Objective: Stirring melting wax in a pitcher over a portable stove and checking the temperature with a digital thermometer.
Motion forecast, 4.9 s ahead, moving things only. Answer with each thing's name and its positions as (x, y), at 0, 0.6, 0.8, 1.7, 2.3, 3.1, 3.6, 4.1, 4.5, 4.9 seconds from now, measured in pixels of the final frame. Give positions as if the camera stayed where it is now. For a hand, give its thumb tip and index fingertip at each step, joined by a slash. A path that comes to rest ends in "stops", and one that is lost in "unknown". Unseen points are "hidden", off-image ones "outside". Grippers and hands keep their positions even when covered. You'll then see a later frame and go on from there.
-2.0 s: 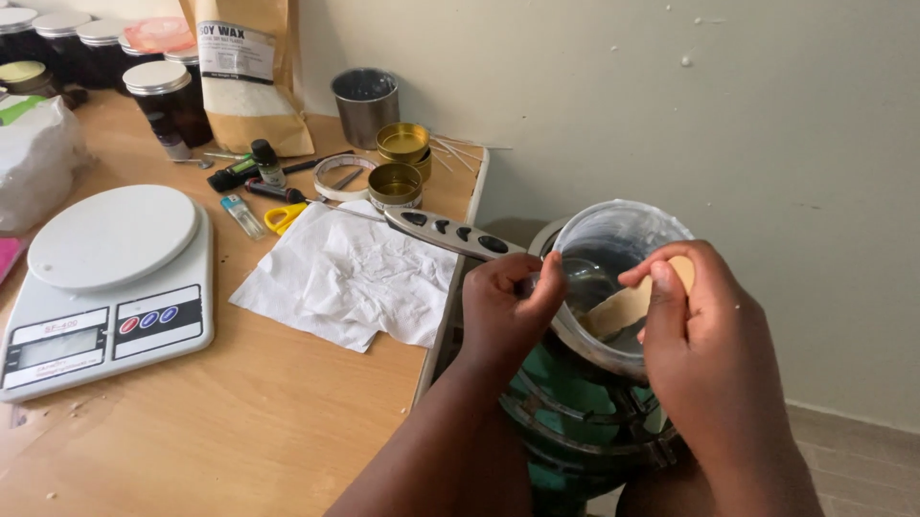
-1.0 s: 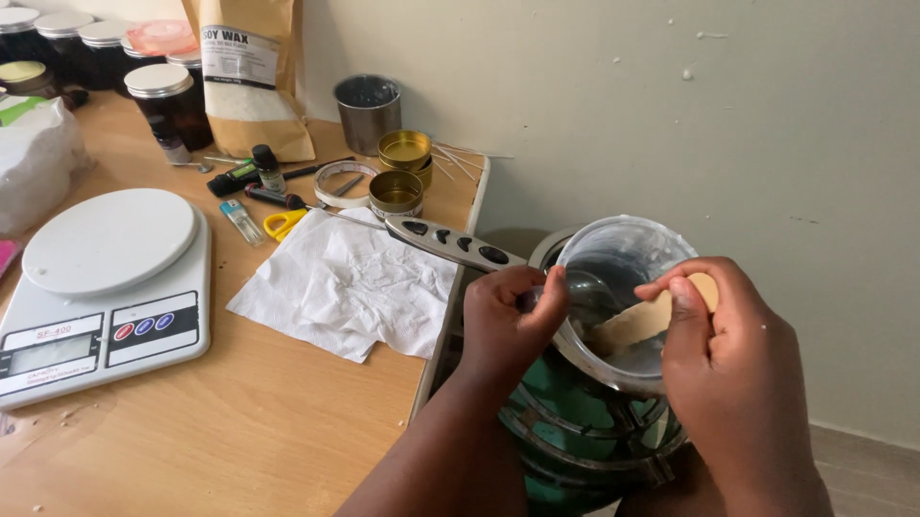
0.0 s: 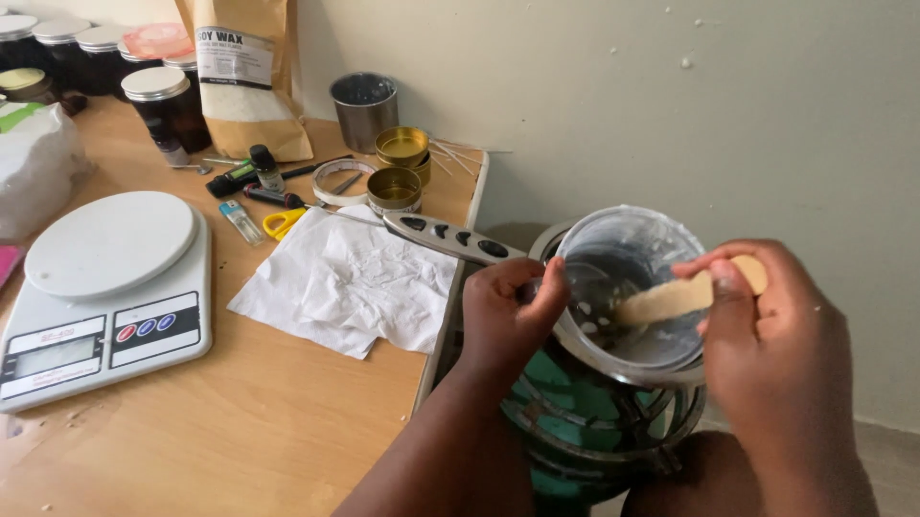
wooden stirring stick: (687, 294) (682, 276) (659, 302) (640, 299) (681, 297) (656, 278) (660, 282) (722, 269) stops
right hand: (725, 266)/(693, 272) (727, 256)/(701, 262) (706, 265)/(680, 273) (683, 271)/(650, 281) (717, 266)/(689, 277) (707, 256)/(678, 261) (716, 257)/(684, 264) (775, 249)/(744, 254) (771, 251)/(742, 251) (769, 254)/(741, 251)

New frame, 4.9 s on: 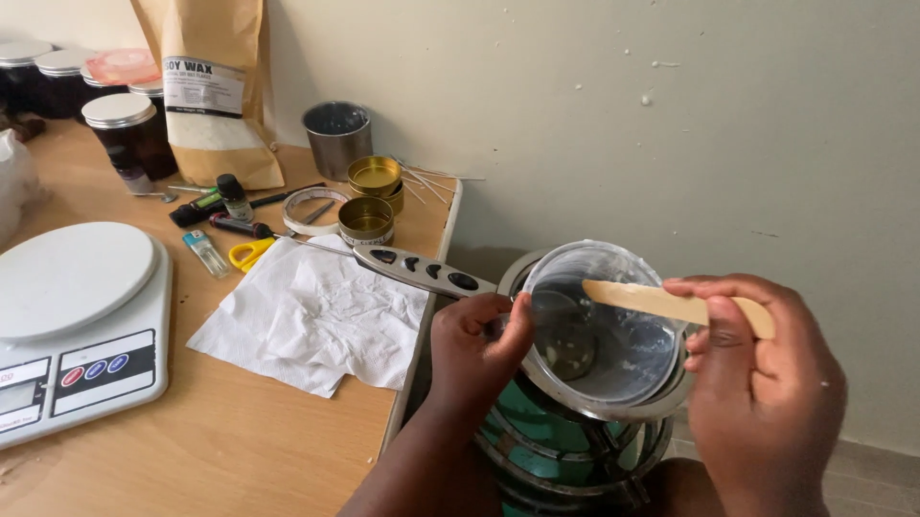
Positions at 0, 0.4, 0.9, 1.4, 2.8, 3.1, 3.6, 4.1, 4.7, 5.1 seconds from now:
wooden stirring stick: (677, 306) (630, 323) (657, 317) (667, 335) (651, 326) stops
clear plastic pitcher: (599, 320) (596, 321) (600, 324) (604, 327) (228, 271) stops
steel saucepan with long handle: (597, 358) (597, 358) (597, 358) (597, 358) (597, 358) (597, 358) (597, 358) (595, 367) (596, 354) (473, 309)
white paper towel: (315, 314) (315, 314) (315, 314) (315, 314) (315, 314) (307, 346) (258, 437) (187, 474) stops
left hand: (524, 301)/(506, 347) (527, 303)/(509, 346) (531, 306)/(519, 344) (533, 308)/(521, 345) (374, 301)/(320, 270) (357, 362)/(299, 315) (321, 502)/(259, 416) (458, 300)/(467, 316) (450, 257)/(482, 266) (300, 214)/(326, 224)
right hand: (718, 299)/(693, 295) (681, 300)/(656, 305) (703, 297)/(680, 300) (713, 305)/(695, 312) (711, 332)/(693, 312) (713, 336)/(694, 314) (712, 330)/(698, 312) (702, 314)/(687, 309) (717, 311)/(685, 295) (632, 242)/(541, 222)

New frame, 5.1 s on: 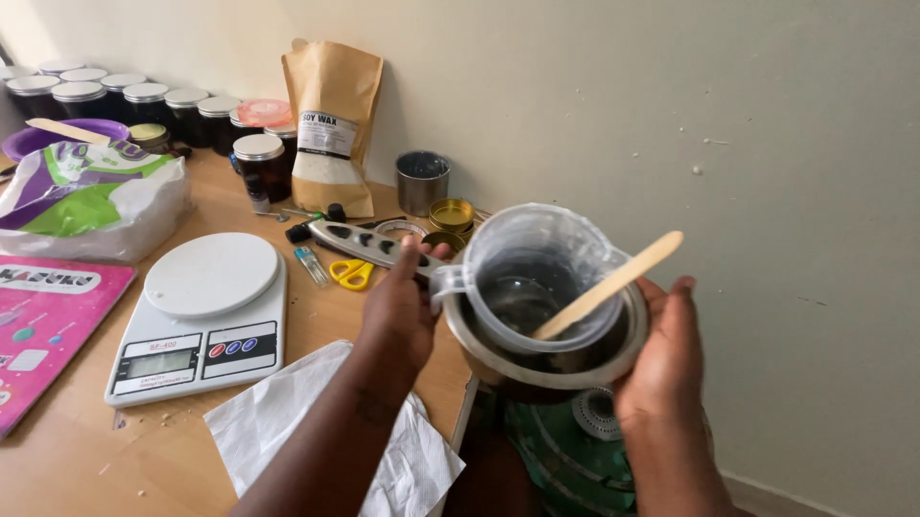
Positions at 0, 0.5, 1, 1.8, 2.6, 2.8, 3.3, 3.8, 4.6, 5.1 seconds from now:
steel saucepan with long handle: (546, 327) (414, 317) stops
clear lighter with blue top: (310, 266) hidden hidden hidden hidden hidden (216, 330) (602, 473) (585, 382) (587, 381)
left hand: (411, 240)/(428, 250) (303, 296)/(287, 291) (347, 329)/(343, 276) (315, 304)/(312, 286) (300, 297)/(310, 256) (278, 301)/(301, 268) (200, 356)/(201, 379) (596, 482)/(584, 506) (593, 394)/(578, 416) (591, 396)/(586, 378)
right hand: (685, 285)/(606, 263) (523, 283)/(492, 265) (523, 293)/(496, 272) (548, 323)/(518, 297) (550, 329)/(515, 312) (553, 333)/(516, 315) (616, 366)/(596, 350) (719, 437)/(707, 448) (655, 441)/(645, 414) (702, 441)/(685, 428)

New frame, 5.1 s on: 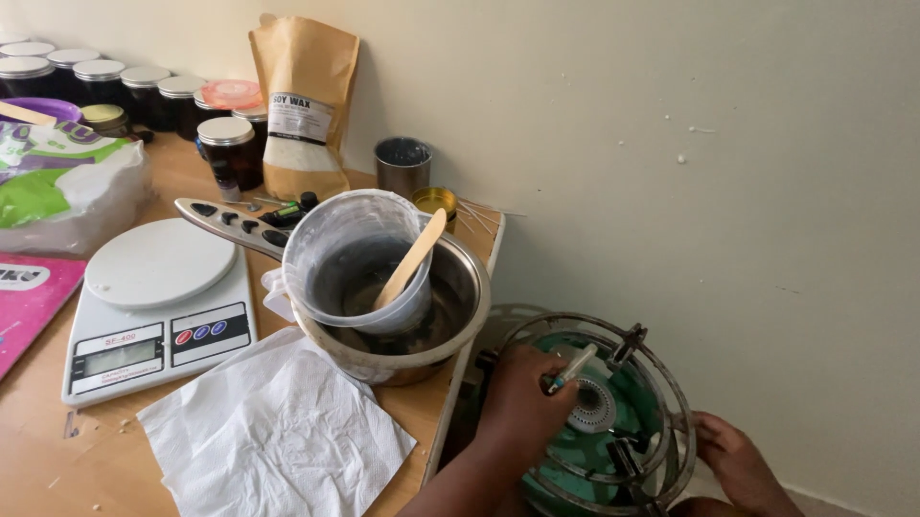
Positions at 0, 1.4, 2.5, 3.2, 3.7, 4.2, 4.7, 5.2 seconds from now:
clear lighter with blue top: (572, 369) (761, 379) (527, 338) (533, 342) (551, 355) (237, 401) (239, 391) (239, 391)
left hand: (576, 384)/(571, 366) (545, 349)/(552, 325) (540, 340)/(538, 339) (544, 342)/(543, 349) (571, 354)/(566, 360) (241, 430)/(242, 416) (246, 244)/(262, 266) (280, 223)/(291, 234)
right hand: (684, 426)/(667, 413) (802, 353)/(733, 383) unknown

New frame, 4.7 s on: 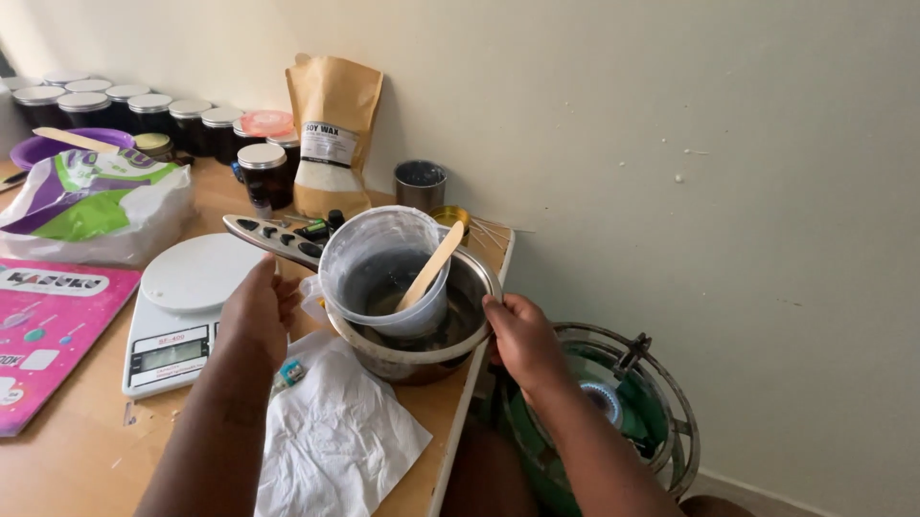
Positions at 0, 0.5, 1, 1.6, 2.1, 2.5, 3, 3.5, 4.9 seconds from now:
wooden stirring stick: (431, 267) (431, 267) (431, 267) (431, 267) (431, 267) (431, 267) (431, 267) (599, 362) (664, 368)
clear plastic pitcher: (385, 270) (385, 270) (385, 270) (385, 270) (385, 270) (616, 320) (612, 319) (622, 318) (642, 339)
steel saucepan with long handle: (414, 312) (426, 312) (596, 334) (633, 365) stops
left hand: (282, 256)/(294, 276) (313, 237)/(322, 247) (454, 261)/(456, 265) (509, 320)/(500, 323) (509, 312)/(503, 316) (519, 325)/(499, 316) (563, 335)/(544, 343) (566, 332)/(549, 360) (627, 392)/(581, 376)
right hand: (494, 304)/(488, 307) (505, 312)/(495, 312) (679, 318)/(664, 310) (709, 365)/(700, 355) (707, 367)/(700, 356) (731, 343)/(715, 336) (612, 339)/(622, 315) (563, 388)/(577, 356) (688, 346)/(666, 351)

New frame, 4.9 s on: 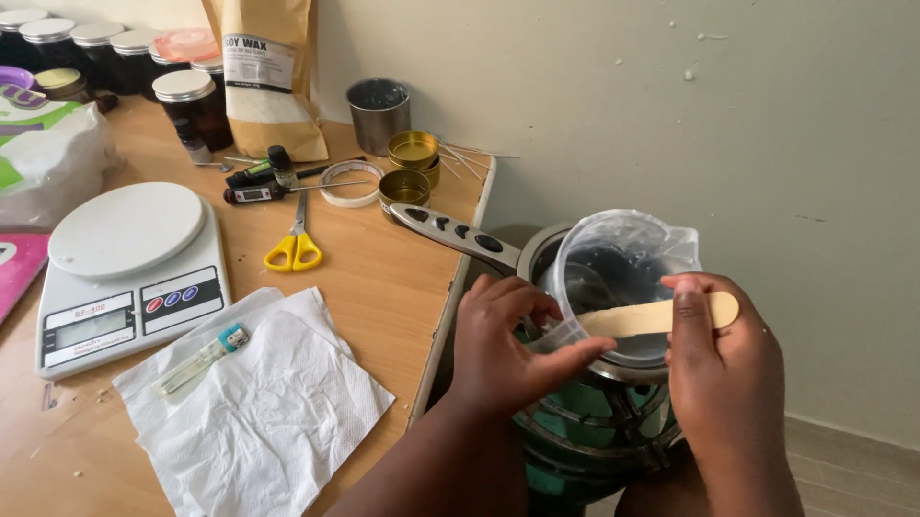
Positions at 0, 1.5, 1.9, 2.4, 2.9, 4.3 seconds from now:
wooden stirring stick: (654, 317) (709, 239) (732, 238) (692, 192) (618, 216) (618, 278)
left hand: (609, 345)/(555, 327) (560, 295)/(553, 266) (565, 294)/(553, 270) (558, 287)/(557, 271) (558, 291)/(556, 269) (553, 285)/(551, 267)
right hand: (688, 284)/(661, 291) (762, 220)/(741, 217) (788, 216)/(763, 216) (737, 157)/(718, 165) (620, 223)/(606, 235) (637, 275)/(631, 293)

